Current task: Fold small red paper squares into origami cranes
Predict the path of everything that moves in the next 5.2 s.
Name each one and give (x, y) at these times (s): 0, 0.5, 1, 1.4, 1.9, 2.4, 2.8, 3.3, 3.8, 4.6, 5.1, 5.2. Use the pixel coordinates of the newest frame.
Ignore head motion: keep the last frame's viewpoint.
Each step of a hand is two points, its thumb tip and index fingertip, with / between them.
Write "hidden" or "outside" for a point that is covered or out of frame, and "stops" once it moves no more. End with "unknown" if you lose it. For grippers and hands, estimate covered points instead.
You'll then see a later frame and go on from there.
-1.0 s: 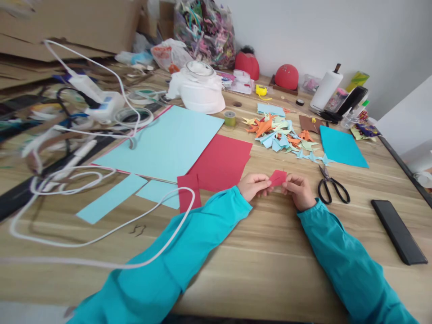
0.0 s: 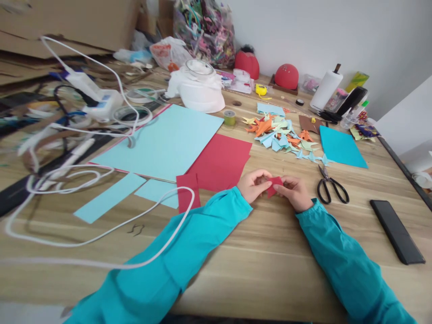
left hand: (276, 183)/(273, 180) (276, 181)/(271, 181) (276, 180)/(276, 174) (273, 178)/(274, 176) (281, 184)/(276, 183) (281, 187)/(273, 184) (277, 178)/(274, 185) (276, 184)/(274, 187) (278, 188)/(272, 190) (282, 187)/(278, 189) (278, 184)/(273, 185) (279, 183)/(273, 185)
right hand: (273, 187)/(275, 188) (277, 182)/(277, 177) (280, 181)/(280, 175) (279, 182)/(280, 179) (277, 182)/(276, 176) (276, 181)/(275, 184) (278, 178)/(279, 183) (277, 180)/(278, 186) (275, 181)/(278, 189) (280, 179)/(281, 188) stops

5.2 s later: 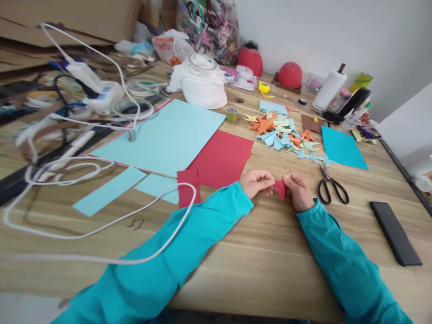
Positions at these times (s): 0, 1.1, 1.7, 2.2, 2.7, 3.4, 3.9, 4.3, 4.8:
left hand: (280, 182)/(274, 184) (283, 193)/(276, 190) (283, 187)/(278, 194) (282, 185)/(278, 194) (283, 190)/(280, 196) (283, 193)/(282, 181) (277, 176)/(275, 184) (277, 176)/(275, 179) (274, 171)/(269, 183)
right hand: (283, 176)/(284, 185) (280, 178)/(282, 188) (278, 180)/(281, 194) (278, 180)/(280, 196) (280, 183)/(287, 200) (281, 178)/(281, 195) (272, 193)/(277, 192) (275, 187)/(279, 189) (281, 180)/(284, 186)

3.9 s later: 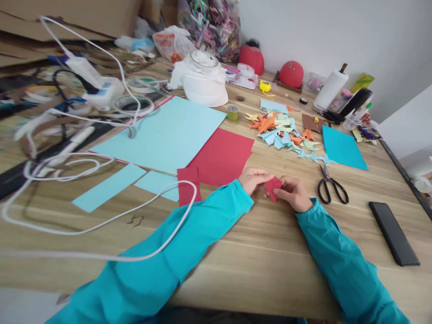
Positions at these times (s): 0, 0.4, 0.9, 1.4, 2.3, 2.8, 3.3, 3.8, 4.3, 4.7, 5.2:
small folded red paper: (273, 187) (275, 185) (279, 181) (279, 180) (275, 182) (276, 182) (275, 184) stops
left hand: (277, 175)/(275, 183) (278, 175)/(275, 178) (275, 170)/(269, 182) (277, 180)/(281, 171) (268, 183)/(270, 180) (268, 184)/(270, 183) (267, 182)/(268, 181) (266, 184)/(269, 181) (271, 178)/(270, 182) (271, 184)/(274, 182) (268, 182)/(274, 184)
right hand: (272, 192)/(277, 191) (275, 186)/(279, 188) (281, 179)/(284, 185) (281, 177)/(283, 184) (280, 180)/(277, 174) (279, 178)/(283, 180) (283, 176)/(279, 178) (283, 177)/(281, 188) (278, 184)/(278, 189) (280, 185)/(276, 184) (280, 186)/(275, 188)

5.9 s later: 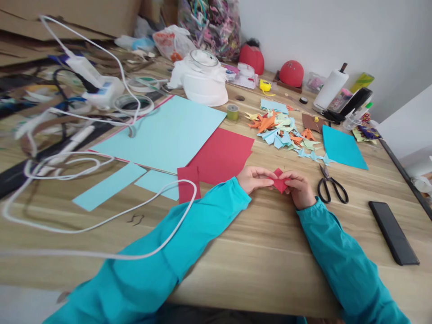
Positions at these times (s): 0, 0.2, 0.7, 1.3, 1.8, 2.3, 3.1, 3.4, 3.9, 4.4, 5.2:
left hand: (276, 184)/(276, 178) (276, 184)/(276, 178) (277, 178)/(273, 176) (280, 187)/(276, 177) (276, 184)/(274, 177) (275, 177)/(271, 174) (270, 177)/(275, 173) (271, 178)/(276, 176) (268, 180)/(274, 176) (269, 178)/(274, 174) (274, 177)/(273, 181)

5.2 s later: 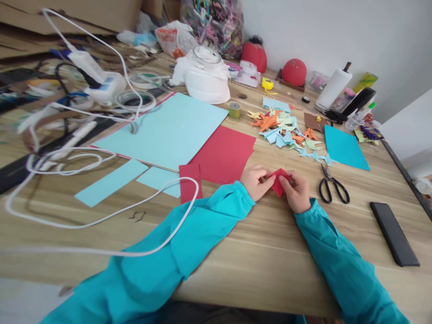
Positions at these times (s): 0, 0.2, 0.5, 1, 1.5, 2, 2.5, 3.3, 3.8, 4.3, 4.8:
left hand: (276, 176)/(274, 180) (277, 178)/(277, 174) (279, 180)/(281, 179) (272, 166)/(278, 170) (272, 165)/(275, 169) (279, 170)/(280, 174) (278, 172)/(280, 173) (283, 176)/(281, 174) (283, 182)/(280, 176) (282, 182)/(277, 177) (277, 177)/(279, 175)

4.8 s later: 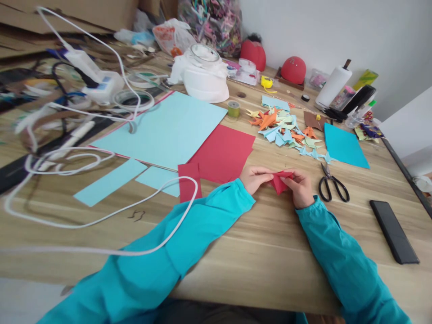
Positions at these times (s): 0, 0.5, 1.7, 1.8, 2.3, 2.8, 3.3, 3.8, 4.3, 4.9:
small folded red paper: (281, 181) (280, 183) (280, 185) (280, 185) (278, 186) (278, 188) (281, 190) (279, 190) stops
left hand: (277, 176)/(278, 174) (280, 180)/(282, 170) (280, 180)/(281, 178) (281, 180)/(282, 177) (282, 180)/(281, 179) (284, 184)/(281, 180) (284, 182)/(287, 179) (283, 181)/(285, 179) (283, 181)/(284, 180) (275, 172)/(277, 173)
right hand: (281, 177)/(281, 174) (278, 180)/(280, 176) (276, 184)/(277, 182) stops

